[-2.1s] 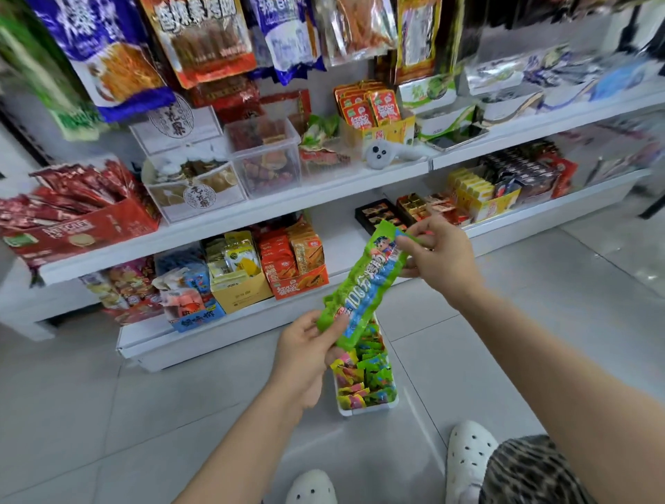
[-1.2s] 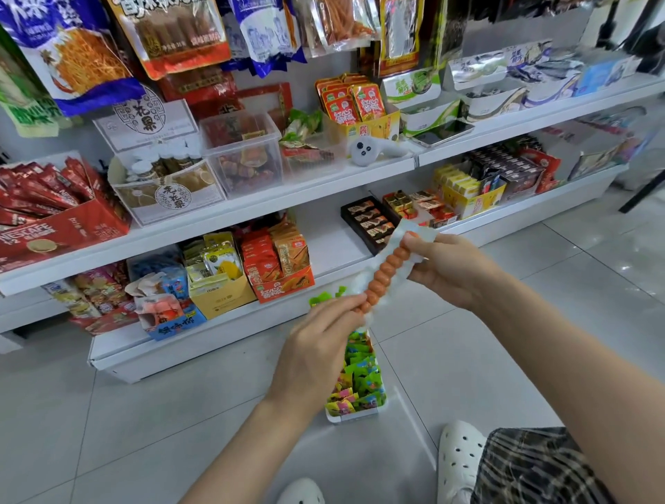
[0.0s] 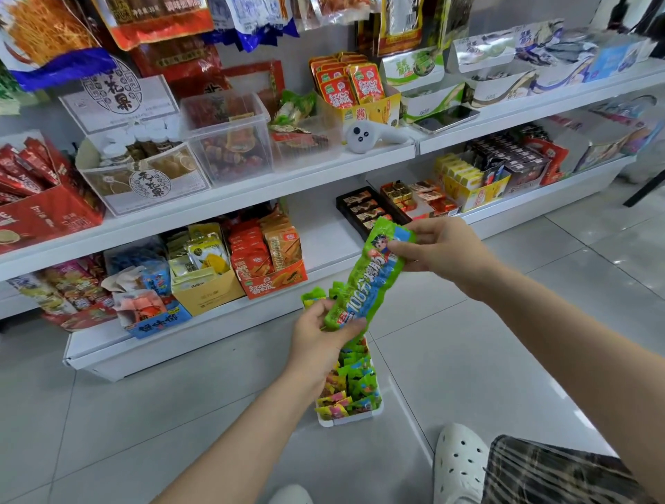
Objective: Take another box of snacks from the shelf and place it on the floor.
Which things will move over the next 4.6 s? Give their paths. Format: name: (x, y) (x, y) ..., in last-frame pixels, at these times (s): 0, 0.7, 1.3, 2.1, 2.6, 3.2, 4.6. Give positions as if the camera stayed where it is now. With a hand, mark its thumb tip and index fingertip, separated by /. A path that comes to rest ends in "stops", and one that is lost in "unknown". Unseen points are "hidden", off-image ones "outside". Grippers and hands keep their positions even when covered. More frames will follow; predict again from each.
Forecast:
green sausage snack packet: (370, 276) (346, 270) (338, 297) hidden hidden hidden hidden
green sausage snack packet: hidden hidden hidden (335, 295) (374, 254) (379, 283) (380, 289)
left hand: (368, 322)/(353, 306) (353, 325)/(340, 307) (347, 336)/(342, 309) (340, 334)/(337, 310) (348, 319)/(329, 291) (335, 304)/(366, 313) (371, 329)/(372, 318)
right hand: (389, 243)/(391, 238) (357, 260)/(358, 257) (342, 303)/(346, 296) (342, 286)/(339, 282) (391, 202)/(393, 205) (404, 227)/(410, 223) (407, 235)/(390, 217)

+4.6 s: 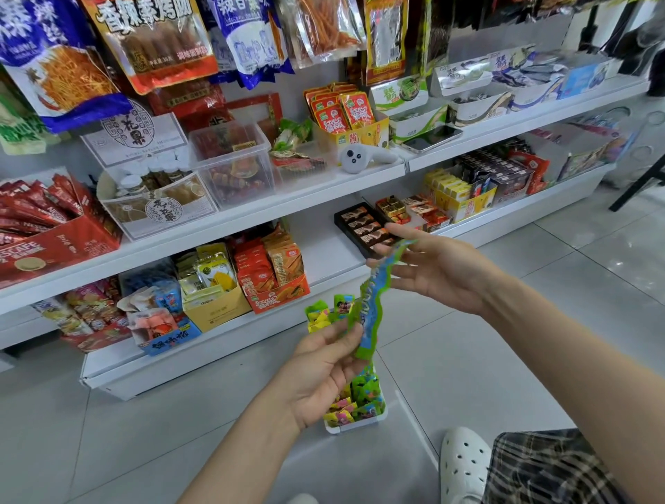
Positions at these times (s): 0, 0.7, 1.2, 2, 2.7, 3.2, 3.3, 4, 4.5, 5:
green sausage snack packet: (375, 296) (376, 259) (342, 287) (343, 306) hidden hidden hidden hidden hidden hidden
green sausage snack packet: hidden hidden hidden hidden (360, 277) (360, 309) (359, 304) (364, 305) (371, 293) (369, 290)
left hand: (369, 332)/(370, 322) (339, 343)/(328, 318) (348, 338)/(343, 316) (348, 342)/(342, 315) (358, 319)/(340, 286) (347, 331)/(361, 326) (323, 316)/(365, 327) (363, 346)/(352, 321) (359, 332)/(354, 312) (315, 344)/(329, 302)
right hand: (396, 247)/(381, 231) (384, 250)/(385, 249) (353, 273)/(356, 274) (344, 299)/(346, 289) (363, 233)/(367, 231) (381, 255)/(381, 250) (384, 254)/(389, 252) (386, 250)/(376, 242) (397, 244)/(388, 244) (385, 268)/(385, 242)

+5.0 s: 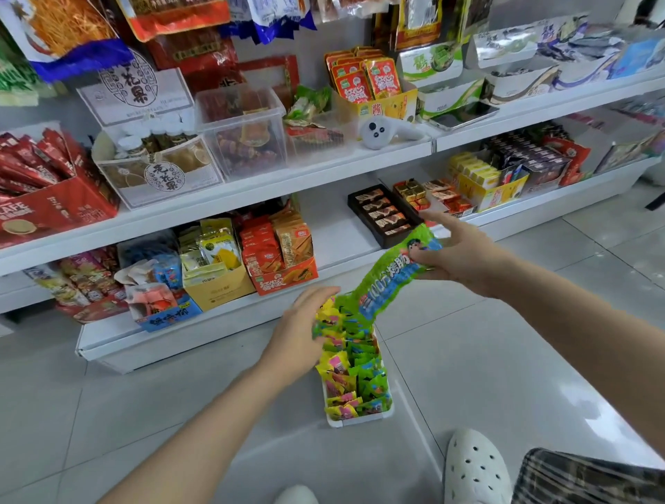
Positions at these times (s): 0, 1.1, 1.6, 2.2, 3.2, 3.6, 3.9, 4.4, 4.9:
green sausage snack packet: (388, 279) (347, 294) (351, 296) hidden hidden hidden hidden hidden hidden
yellow and pink sausage snack packet: hidden hidden hidden (371, 283) (411, 314) (403, 316) (406, 309) (411, 299) (402, 309)
left hand: (323, 333)/(341, 289) (354, 325)/(351, 301) (357, 328)/(348, 302) (351, 333)/(344, 300) (367, 339)/(420, 356) (392, 359)/(387, 336) (368, 325)/(391, 328) (376, 343)/(381, 333) (369, 327)/(372, 326)
right hand: (408, 255)/(409, 226) (352, 288)/(347, 285) (354, 287)/(368, 281) (382, 258)/(392, 273) (445, 234)/(439, 252) (445, 223)/(415, 241) (430, 257)/(420, 249) (426, 274)/(415, 278) (448, 264)/(427, 264)

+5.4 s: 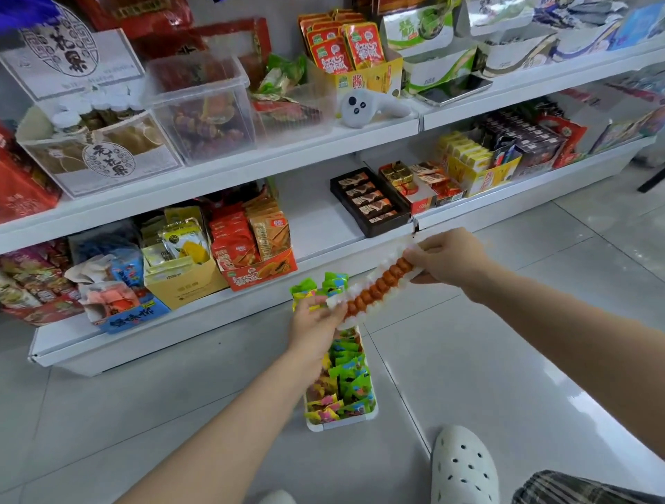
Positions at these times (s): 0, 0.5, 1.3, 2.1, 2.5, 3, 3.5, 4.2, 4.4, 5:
yellow and pink sausage snack packet: (376, 288) (368, 275) (346, 280) (353, 280) (345, 289) (349, 300) hidden hidden hidden hidden
yellow and pink sausage snack packet: hidden hidden hidden hidden hidden hidden (351, 321) (361, 313) (366, 291) (377, 316)
left hand: (347, 304)/(333, 299) (354, 333)/(352, 303) (343, 321)/(347, 315) (312, 287)/(322, 289) (316, 291)/(321, 290) (328, 293)/(326, 289) (343, 339)/(348, 311) (340, 339)/(339, 304) (352, 327)/(337, 286) (377, 431)/(377, 336)
right hand: (403, 249)/(409, 254) (382, 253)/(386, 263) (356, 267)/(363, 274) (365, 261)/(369, 268) (348, 278)/(355, 280) (345, 292)/(355, 301) (348, 318)/(355, 328) (372, 296)/(374, 302) (385, 269)/(392, 278) (414, 240)/(416, 260)

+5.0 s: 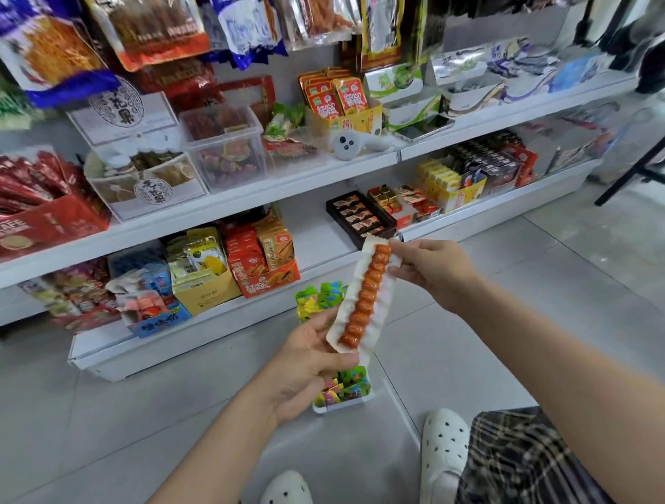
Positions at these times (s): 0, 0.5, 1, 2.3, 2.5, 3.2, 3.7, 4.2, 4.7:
yellow and pink sausage snack packet: (365, 296) (362, 290) (364, 284) (372, 293) (397, 286) (355, 303) (351, 326) hidden hidden
yellow and pink sausage snack packet: hidden hidden hidden hidden hidden hidden hidden (355, 339) (382, 322)
left hand: (366, 369)/(365, 310) (342, 311)/(368, 314) (349, 342)/(337, 310) (345, 318)/(332, 289) (340, 339)/(333, 312) (343, 347)/(347, 317) (343, 349)/(345, 319) (333, 357)/(339, 329) (340, 359)/(335, 332)
right hand: (389, 242)/(391, 257) (387, 229)/(375, 239) (382, 247)/(382, 245) (396, 266)/(397, 270) (410, 266)/(411, 277) (367, 291)/(372, 299) (349, 317)/(358, 325) (351, 332)/(364, 346) (386, 294)/(394, 302)

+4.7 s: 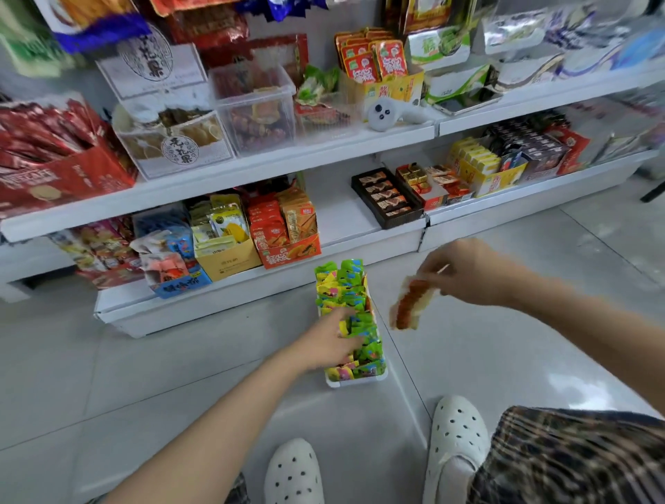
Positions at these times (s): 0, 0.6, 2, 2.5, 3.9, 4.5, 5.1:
yellow and pink sausage snack packet: (410, 302) (393, 287) (399, 275) (400, 288) (377, 329) hidden hidden
left hand: (362, 336)/(357, 309) (358, 333)/(363, 318) (353, 290)/(380, 302) (365, 304)/(361, 293) (360, 351)/(373, 329) (342, 342)/(354, 325) (330, 380)/(326, 366)
right hand: (418, 274)/(424, 283) (429, 227)/(427, 237) (431, 224)/(417, 216) (431, 255)/(420, 237) (374, 320)/(385, 327) (374, 316)/(383, 321) (352, 372)/(352, 366)

